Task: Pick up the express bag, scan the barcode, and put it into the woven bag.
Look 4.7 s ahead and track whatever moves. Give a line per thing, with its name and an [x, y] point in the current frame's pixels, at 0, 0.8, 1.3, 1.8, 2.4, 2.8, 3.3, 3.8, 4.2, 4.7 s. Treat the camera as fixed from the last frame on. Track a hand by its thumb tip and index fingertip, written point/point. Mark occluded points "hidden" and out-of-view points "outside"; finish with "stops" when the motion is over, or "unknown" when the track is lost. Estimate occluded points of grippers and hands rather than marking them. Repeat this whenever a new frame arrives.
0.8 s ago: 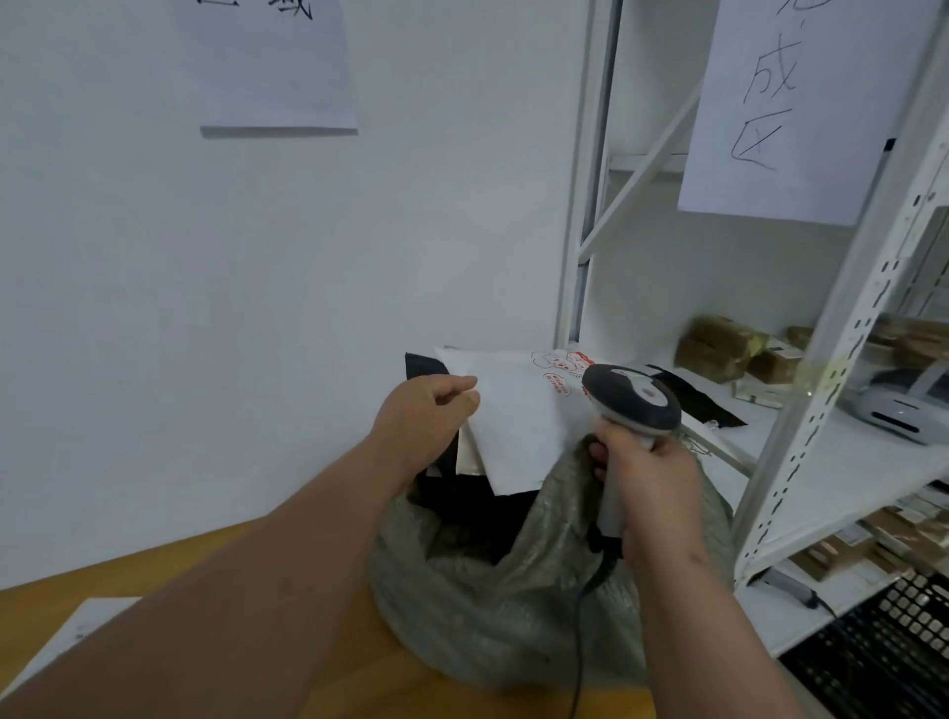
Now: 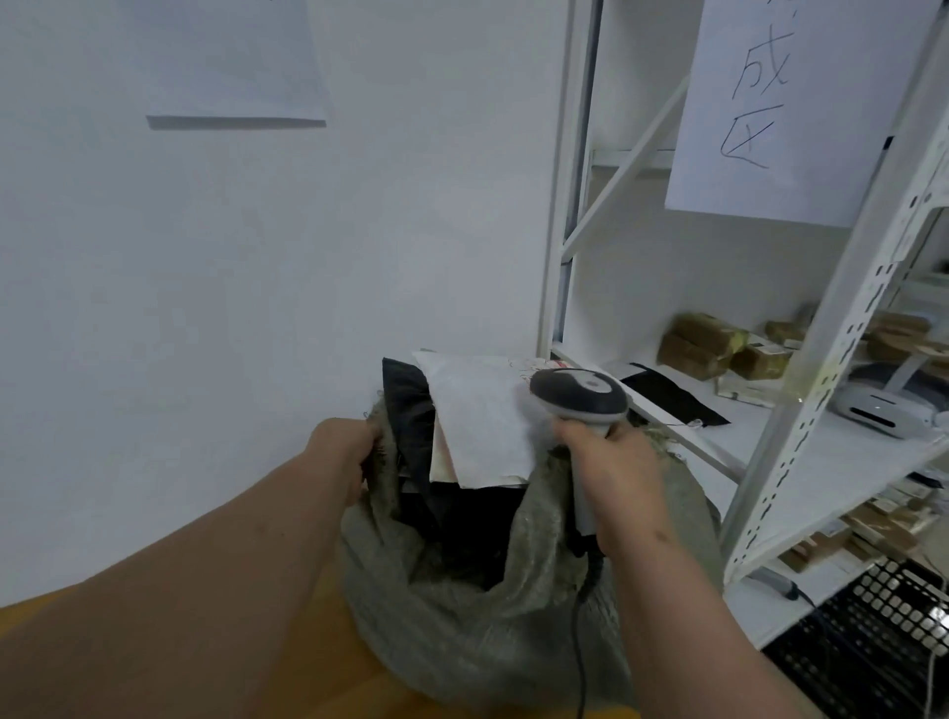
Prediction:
handheld barcode scanner: [581, 424] [554, 438] [578, 469] [522, 454] [87, 605] outside [75, 644] [97, 656] [61, 662] outside
small white express bag with barcode label: [18, 711] [18, 711] [18, 711] [18, 711] [18, 711] [18, 711] [7, 699] [39, 702] [13, 673] outside
gray-green woven bag: [512, 578] [509, 573] [516, 569] [460, 547] stops
white mailer with red print: [489, 415] [460, 414] [499, 419] stops
left hand: [377, 434]/[381, 439] [444, 483]/[437, 438] [385, 428]/[395, 408] [331, 428]/[295, 398] outside outside outside outside outside outside
right hand: [555, 419]/[559, 428] [525, 432]/[536, 423] [538, 459]/[543, 473] [484, 446]/[495, 469] [39, 612]/[56, 621] outside [52, 656]/[54, 655] [74, 663]/[79, 664] [29, 672]/[38, 673] outside

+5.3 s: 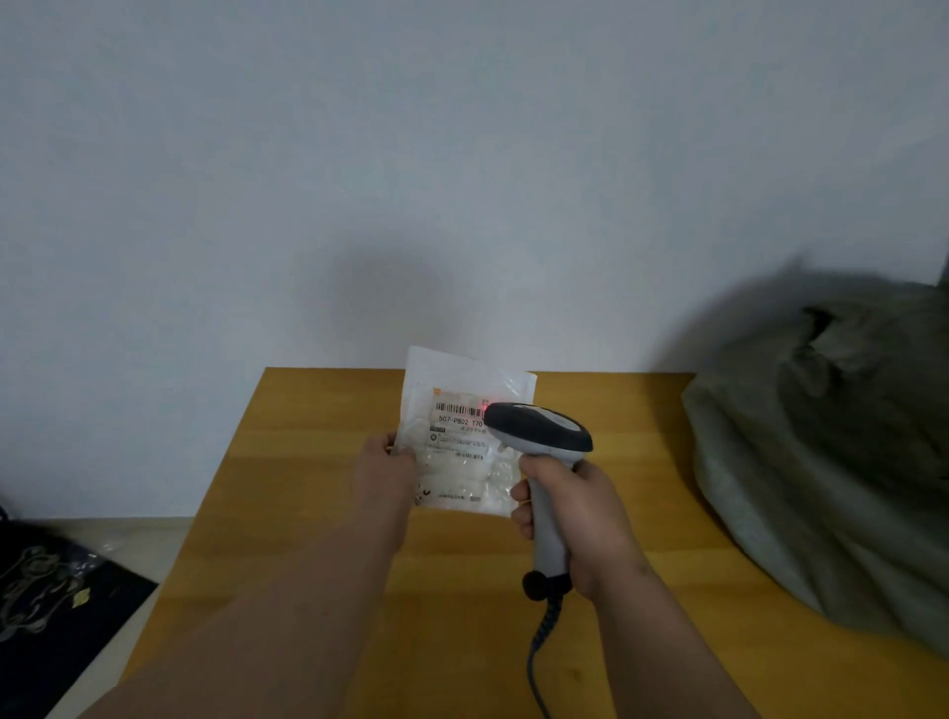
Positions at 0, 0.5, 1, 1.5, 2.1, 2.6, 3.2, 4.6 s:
handheld barcode scanner: [544, 463] [730, 441] outside outside outside outside [796, 517] [474, 454]
small white express bag with barcode label: [464, 433] [567, 314] outside outside outside outside outside hidden
left hand: [406, 445]/[407, 430] [525, 343]/[528, 338] outside outside outside outside [580, 407]/[596, 390] [396, 449]/[390, 435]
right hand: [520, 463]/[514, 468] [696, 432]/[690, 434] outside outside outside outside [753, 510]/[740, 514] [455, 450]/[460, 464]

